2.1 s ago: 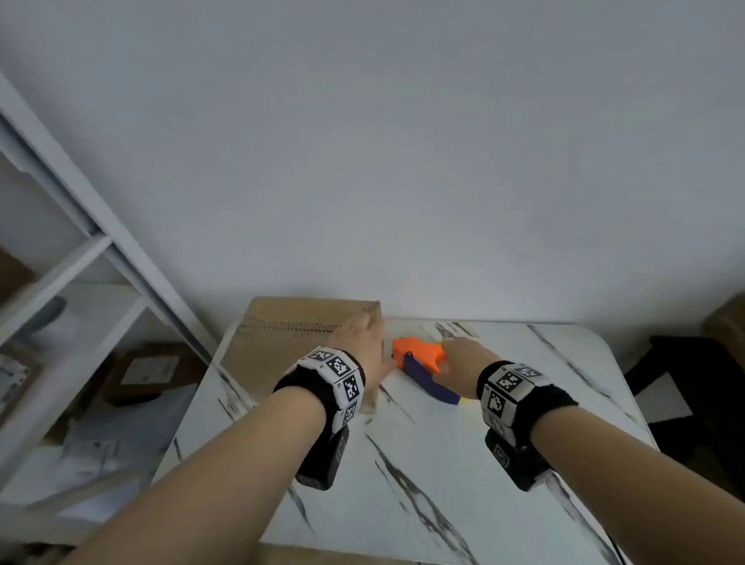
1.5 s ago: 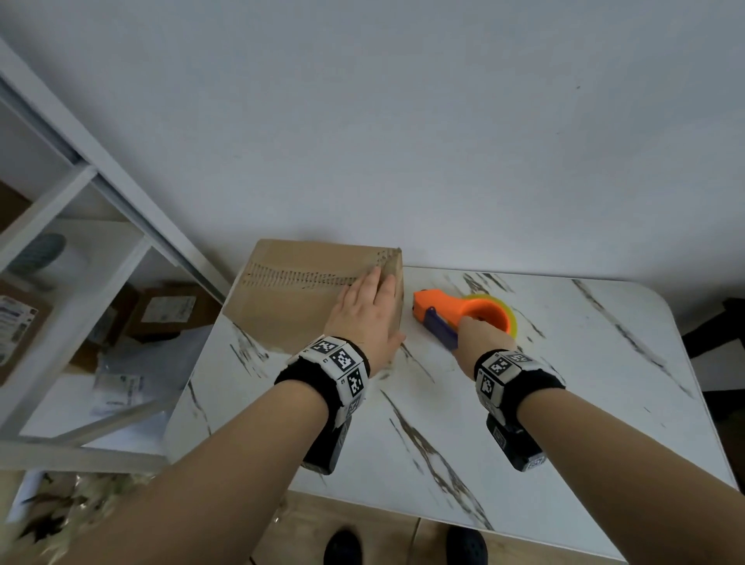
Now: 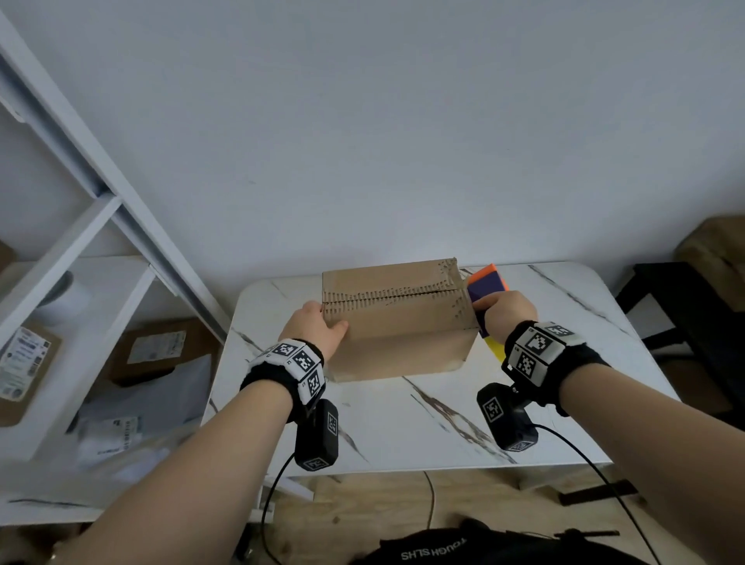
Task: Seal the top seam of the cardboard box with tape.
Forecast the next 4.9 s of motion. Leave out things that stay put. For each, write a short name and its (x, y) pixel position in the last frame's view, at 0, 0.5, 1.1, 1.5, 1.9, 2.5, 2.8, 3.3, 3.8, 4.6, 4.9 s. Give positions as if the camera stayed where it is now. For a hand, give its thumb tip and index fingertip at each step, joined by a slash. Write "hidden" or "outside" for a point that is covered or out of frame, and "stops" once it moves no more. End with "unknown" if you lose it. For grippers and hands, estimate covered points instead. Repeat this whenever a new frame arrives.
brown cardboard box: (398, 318) (413, 324) (414, 332) stops
orange and purple tape dispenser: (489, 299) (502, 302) (472, 249) (444, 273) (435, 277) (438, 289) (434, 286) (426, 283) (427, 286) (432, 291) (435, 292)
left hand: (344, 318)/(324, 312) (374, 321)/(352, 294) (393, 238)/(378, 221) (368, 260)/(379, 267) (356, 267)/(366, 269) (298, 296)/(303, 305) (307, 305)/(311, 316) (317, 310)/(314, 323) (333, 313)/(336, 330) (330, 312)/(339, 301) (361, 314)/(344, 294)
right hand: (483, 314)/(460, 310) (512, 308)/(503, 294) (485, 234)/(493, 212) (460, 253)/(451, 245) (432, 232)/(438, 247) (417, 253)/(433, 267) (411, 254)/(431, 264) (399, 254)/(420, 259) (399, 257)/(420, 261) (407, 261)/(427, 267) (409, 261)/(430, 266)

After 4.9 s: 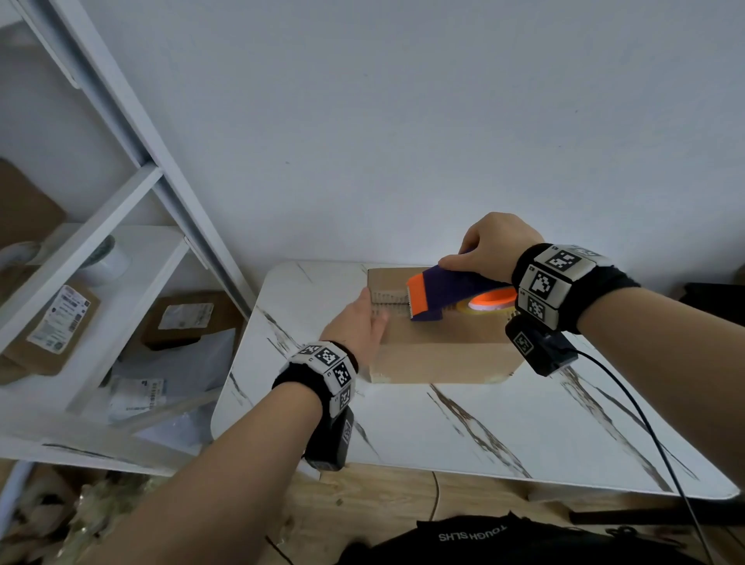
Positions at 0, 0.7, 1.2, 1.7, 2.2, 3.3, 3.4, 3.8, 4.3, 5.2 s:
brown cardboard box: (440, 330) (442, 328) (443, 327) (444, 326) (444, 322) (429, 318) (415, 317) (392, 317) (397, 316) (402, 311)
orange and purple tape dispenser: (464, 291) (474, 282) (477, 278) (500, 277) (557, 283) (556, 285) (541, 287) (508, 289) (563, 297) (572, 300)
left hand: (384, 307)/(369, 284) (431, 350)/(401, 280) (437, 346)/(401, 276) (435, 346)/(401, 278) (435, 348)/(399, 280) (484, 339)/(457, 285) (465, 336)/(442, 283) (447, 343)/(422, 289) (443, 341)/(421, 291) (493, 328)/(469, 278)
right hand: (440, 257)/(461, 264) (464, 233)/(476, 249) (488, 225)/(493, 256) (492, 237)/(535, 255) (546, 251)/(587, 264) (543, 250)/(575, 264) (527, 252)/(554, 266) (496, 251)/(511, 269) (552, 263)/(573, 276) (559, 269)/(567, 282)

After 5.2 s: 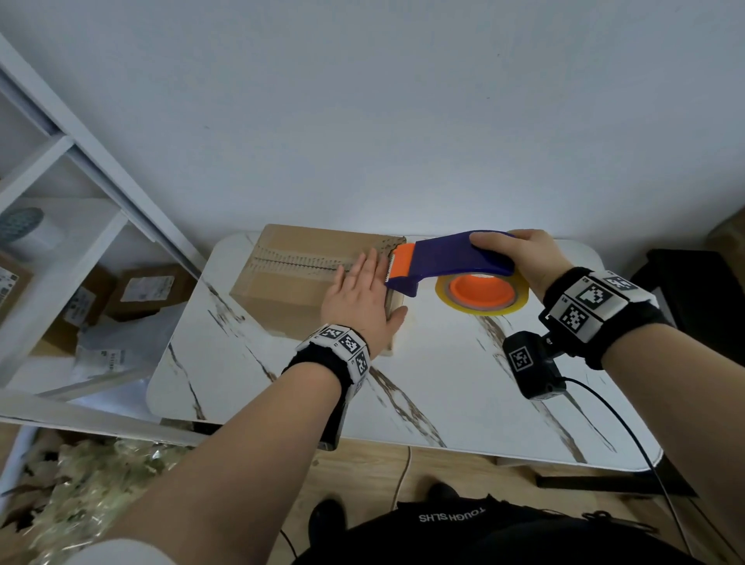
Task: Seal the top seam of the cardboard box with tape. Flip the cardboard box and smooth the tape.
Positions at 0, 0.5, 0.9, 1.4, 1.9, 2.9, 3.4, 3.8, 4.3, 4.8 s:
brown cardboard box: (320, 283) (324, 282) (325, 278) (326, 275) (330, 272) (330, 272) (345, 272) (332, 281) (322, 287) (318, 285)
orange and purple tape dispenser: (460, 270) (473, 280) (477, 301) (478, 304) (508, 318) (448, 309) (461, 319) (445, 325) stops
left hand: (404, 300)/(382, 247) (396, 292)/(383, 251) (396, 295)/(381, 251) (402, 274)/(388, 242) (401, 269)/(389, 241) (400, 279)/(392, 238) (396, 314)/(406, 264) (364, 337)/(317, 268) (345, 348)/(309, 274) (343, 344)/(311, 274)
right hand: (462, 237)/(475, 251) (484, 251)/(486, 263) (484, 279)/(490, 291) (478, 277)/(496, 295) (508, 299)/(523, 319) (443, 292)/(467, 307) (436, 339)/(460, 343) (389, 283)/(396, 258) (350, 311)/(350, 287) (320, 327)/(330, 298)

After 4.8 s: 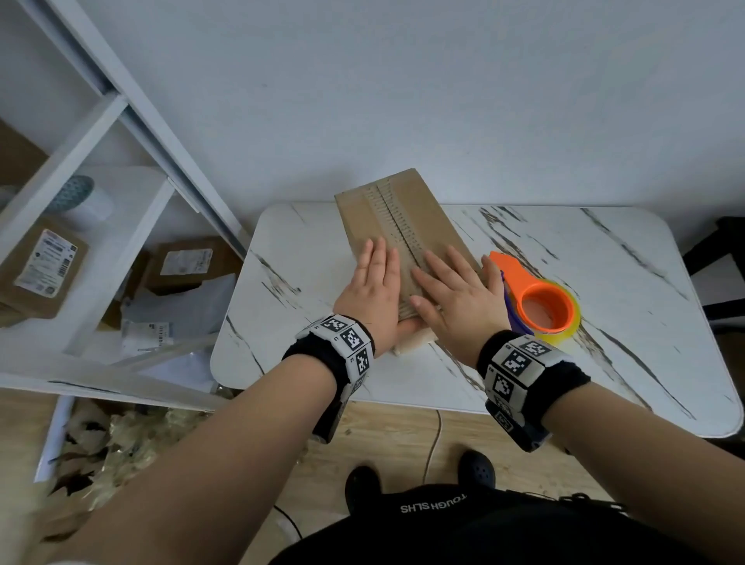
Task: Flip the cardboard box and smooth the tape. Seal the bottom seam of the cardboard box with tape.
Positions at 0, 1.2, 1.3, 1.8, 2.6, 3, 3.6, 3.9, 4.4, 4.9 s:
brown cardboard box: (403, 254) (401, 266) (407, 270) (412, 271) (417, 270) (402, 268) (405, 258) (414, 240) (418, 228) (413, 234)
orange and purple tape dispenser: (534, 301) (534, 301) (534, 301) (534, 301) (534, 301) (534, 301) (534, 301) (528, 288) (521, 277) (515, 212)
left hand: (430, 314)/(392, 243) (398, 289)/(368, 219) (383, 262)/(356, 212) (380, 302)/(353, 245) (371, 297)/(366, 253) (355, 283)/(335, 225) (441, 312)/(427, 254) (421, 285)/(428, 243) (398, 263)/(423, 227) (425, 161)/(426, 182)
right hand: (415, 297)/(411, 268) (427, 326)/(419, 254) (444, 320)/(422, 255) (368, 310)/(360, 257) (371, 303)/(388, 260) (431, 305)/(461, 261) (458, 282)/(476, 267) (501, 302)/(520, 300) (534, 286)/(541, 291) (530, 154)/(558, 202)

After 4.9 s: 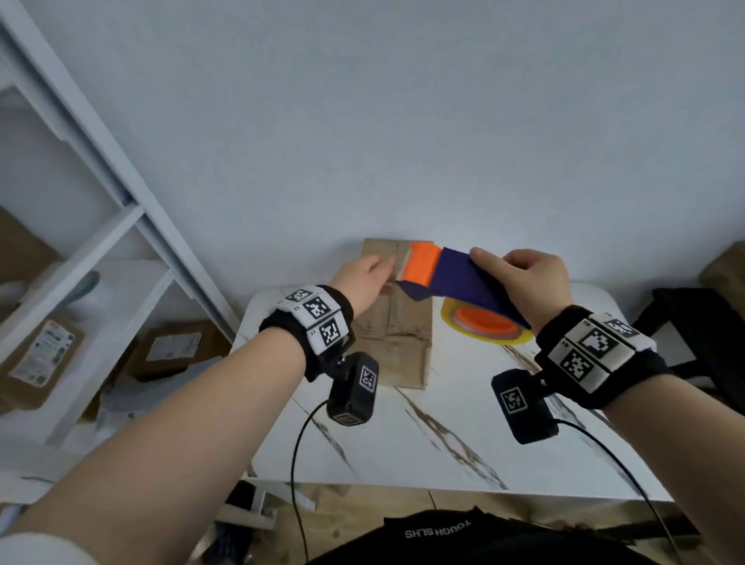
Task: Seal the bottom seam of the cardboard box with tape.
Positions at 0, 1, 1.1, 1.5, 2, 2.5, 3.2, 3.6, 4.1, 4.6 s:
orange and purple tape dispenser: (466, 292) (460, 340) (460, 336) (467, 331) (465, 335) (464, 341) (474, 344) (481, 344) (503, 340) (553, 361)
left hand: (393, 254)/(396, 269) (324, 318)/(324, 322) (327, 321)/(328, 323) (331, 318)/(333, 322) (340, 322)/(345, 327) (328, 328)/(342, 322) (394, 349)/(401, 317) (408, 360)/(415, 317) (405, 373)/(408, 327) (441, 355)/(410, 325)
right hand: (473, 248)/(499, 284) (460, 308)/(492, 321) (459, 306)/(493, 319) (461, 305)/(501, 317) (463, 313)/(497, 326) (461, 315)/(494, 329) (464, 320)/(500, 336) (468, 320)/(498, 339) (481, 319)/(515, 335) (518, 338)/(558, 352)

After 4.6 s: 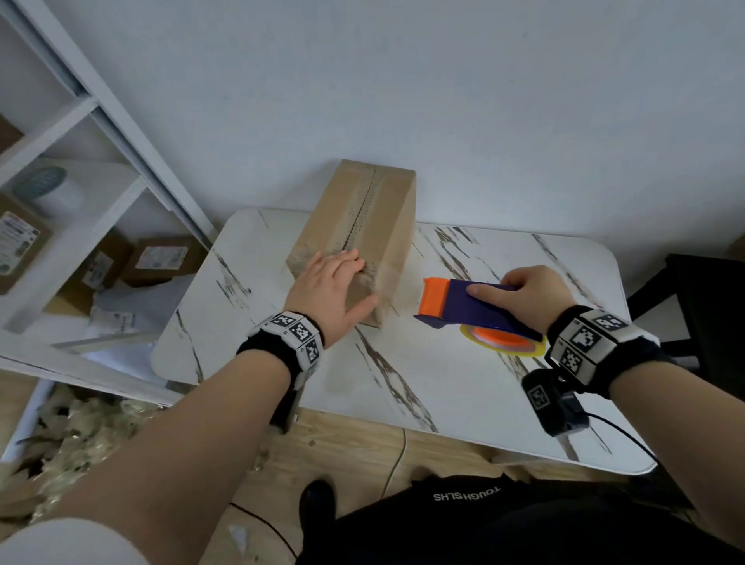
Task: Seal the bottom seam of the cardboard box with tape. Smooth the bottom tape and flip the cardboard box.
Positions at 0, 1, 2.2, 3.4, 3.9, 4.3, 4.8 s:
brown cardboard box: (355, 237) (356, 234) (355, 229) (346, 246) (341, 254) stops
orange and purple tape dispenser: (481, 312) (468, 320) (443, 309) (453, 314) stops
left hand: (379, 293)/(361, 259) (391, 270)/(356, 251) (372, 307)/(363, 273) (280, 279)/(292, 268) (275, 299)/(304, 273) (284, 296)/(302, 275) (289, 290)/(305, 277)
right hand: (471, 286)/(510, 307) (472, 300)/(482, 321) (437, 287)/(439, 290) (402, 305)/(378, 294) (374, 313)/(369, 298) (376, 310)/(372, 299) (370, 302)/(377, 310)

